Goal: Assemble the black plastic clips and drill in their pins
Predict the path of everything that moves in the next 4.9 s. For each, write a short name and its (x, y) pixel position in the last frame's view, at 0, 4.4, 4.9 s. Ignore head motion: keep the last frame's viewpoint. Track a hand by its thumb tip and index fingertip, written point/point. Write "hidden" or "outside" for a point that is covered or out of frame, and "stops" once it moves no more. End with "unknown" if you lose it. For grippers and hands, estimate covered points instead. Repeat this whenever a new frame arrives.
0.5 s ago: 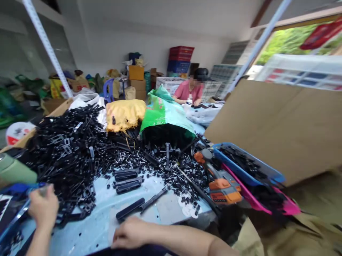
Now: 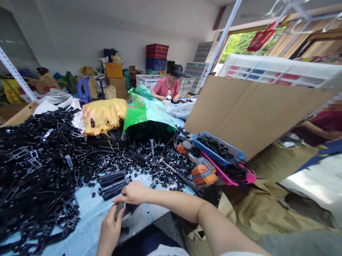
small clear bottle: (120, 208) (185, 191) (184, 210)
left hand: (124, 211)/(122, 206) (191, 191)/(188, 193) (184, 207)/(196, 197)

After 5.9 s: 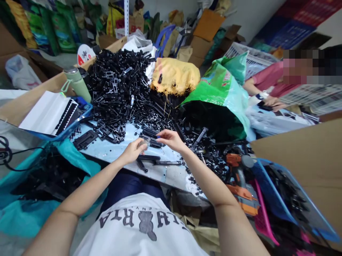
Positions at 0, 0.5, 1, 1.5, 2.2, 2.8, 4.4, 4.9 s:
small clear bottle: (143, 146) (148, 146) (149, 137) (186, 153) (195, 158) (204, 189) (195, 176) (194, 172)
left hand: (147, 145)/(147, 146) (149, 147)/(149, 147) (153, 138)/(152, 138) (187, 156)/(187, 152) (197, 162)/(201, 157) (203, 186)/(210, 183) (191, 174)/(192, 171) (195, 180)/(197, 175)
right hand: (157, 141)/(157, 137) (151, 144)/(152, 142) (169, 103)/(167, 106) (200, 101)/(196, 99) (197, 104)/(192, 103) (195, 103)/(190, 102) (217, 103)/(218, 98) unknown

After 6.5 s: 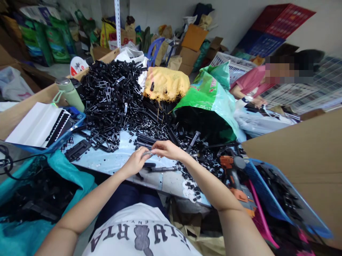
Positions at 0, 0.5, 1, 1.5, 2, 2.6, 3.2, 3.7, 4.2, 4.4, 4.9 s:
small clear bottle: (148, 153) (137, 152) hidden hidden hidden hidden hidden hidden hidden hidden hidden
black hinged plastic clip: (149, 166) (149, 166) (149, 166) (149, 166) (149, 166) (149, 166) (144, 165) (145, 165) (150, 166) (155, 166) (165, 197)
flat black plastic strip: (165, 169) (165, 169) (165, 169) (165, 169) (165, 169) (165, 169) (165, 169) (165, 169) (156, 170) (160, 169) hidden
left hand: (149, 154)/(151, 153) (140, 156)/(141, 153) (79, 116)/(76, 114) (124, 141)/(123, 136) (157, 149)/(156, 148) (141, 155)/(141, 150) (135, 164)/(137, 160) (134, 165)/(137, 162) (147, 174)/(150, 163) (152, 167)/(146, 165) (161, 201)/(165, 181)
right hand: (152, 151)/(154, 152) (140, 151)/(147, 157) (149, 150)/(152, 155) (160, 166)/(163, 163) (166, 161)/(167, 160) (168, 153)/(166, 151) (165, 153)/(162, 152) (158, 164)/(156, 166) (156, 175)/(156, 164) (161, 171)/(168, 171) (162, 168)/(157, 158)

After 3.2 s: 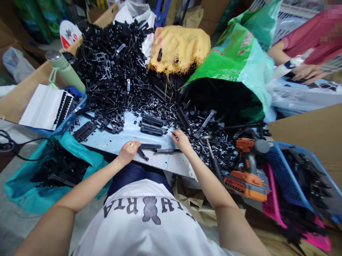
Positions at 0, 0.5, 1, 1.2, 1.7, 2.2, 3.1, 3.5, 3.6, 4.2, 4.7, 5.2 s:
black hinged plastic clip: (149, 146) (150, 147) (156, 147) (161, 148) (169, 179) (147, 136) (138, 135) (138, 132) (138, 133) (149, 134) stops
black hinged plastic clip: (182, 117) (182, 117) (182, 117) (182, 117) (182, 117) (181, 113) (162, 151) (163, 144) (166, 144) (173, 148) (166, 148) (169, 155)
left hand: (140, 146)/(142, 142) (139, 147)/(142, 143) (153, 155)/(156, 145) (157, 149)/(151, 146) (164, 182)/(170, 163) (142, 113)/(138, 110) (140, 107)/(137, 102) (138, 136)/(135, 126) (139, 145)/(144, 138) (159, 138)/(157, 135) (159, 142)/(162, 136) (159, 131)/(163, 123)
right hand: (172, 135)/(169, 133) (163, 145)/(161, 147) (161, 156)/(162, 145) (167, 153)/(174, 152) (167, 151)/(162, 140) (176, 117)/(181, 112) (156, 154)/(155, 145) (160, 147)/(160, 138) (164, 145)/(165, 136) (172, 141)/(173, 134) (168, 139)/(164, 133) (162, 150)/(160, 141)

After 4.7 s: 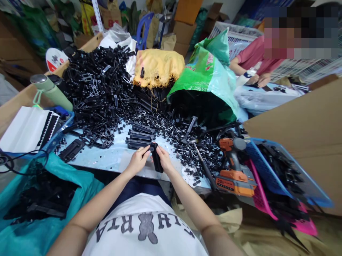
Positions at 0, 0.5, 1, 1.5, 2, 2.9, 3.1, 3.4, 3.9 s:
black hinged plastic clip: (157, 158) (160, 164) (158, 147) (149, 144) (149, 144) (150, 148) (147, 158) (148, 161) (140, 160)
flat black plastic strip: (190, 127) (190, 127) (190, 127) (190, 127) (190, 127) (190, 127) (190, 127) (191, 124) (164, 162)
left hand: (148, 152)/(151, 146) (146, 142)/(150, 133) (151, 152)/(154, 142) (145, 148)/(147, 137) (143, 146)/(149, 137) (145, 144)/(149, 138) (138, 157)/(136, 146) (149, 164)/(153, 160) (150, 163)/(152, 158)
right hand: (157, 148)/(153, 143) (153, 160)/(150, 151) (155, 152)/(152, 139) (150, 150)/(150, 135) (147, 152)/(151, 135) (148, 149)/(150, 136) (162, 143)/(160, 136) (186, 127)/(195, 124) (166, 165)/(164, 160)

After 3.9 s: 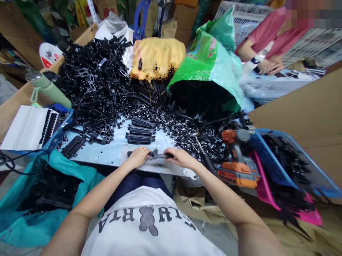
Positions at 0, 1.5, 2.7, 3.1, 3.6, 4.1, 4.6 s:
black hinged plastic clip: (140, 154) (157, 156) (151, 155) (150, 154) (147, 155) (148, 156) (155, 157)
flat black plastic strip: (162, 156) (155, 162) (155, 162) (155, 162) (155, 162) (155, 162) hidden
left hand: (150, 157)/(151, 153) (170, 134)/(173, 134) (140, 154)/(143, 148) (142, 157)/(139, 148) (144, 161)/(141, 164) (146, 161)/(145, 160) (161, 165)/(162, 154)
right hand: (166, 159)/(164, 154) (175, 152)/(174, 148) (162, 154)/(164, 157) (161, 159)/(160, 155) (141, 158)/(136, 151) (145, 163)/(141, 154) (164, 165)/(161, 157)

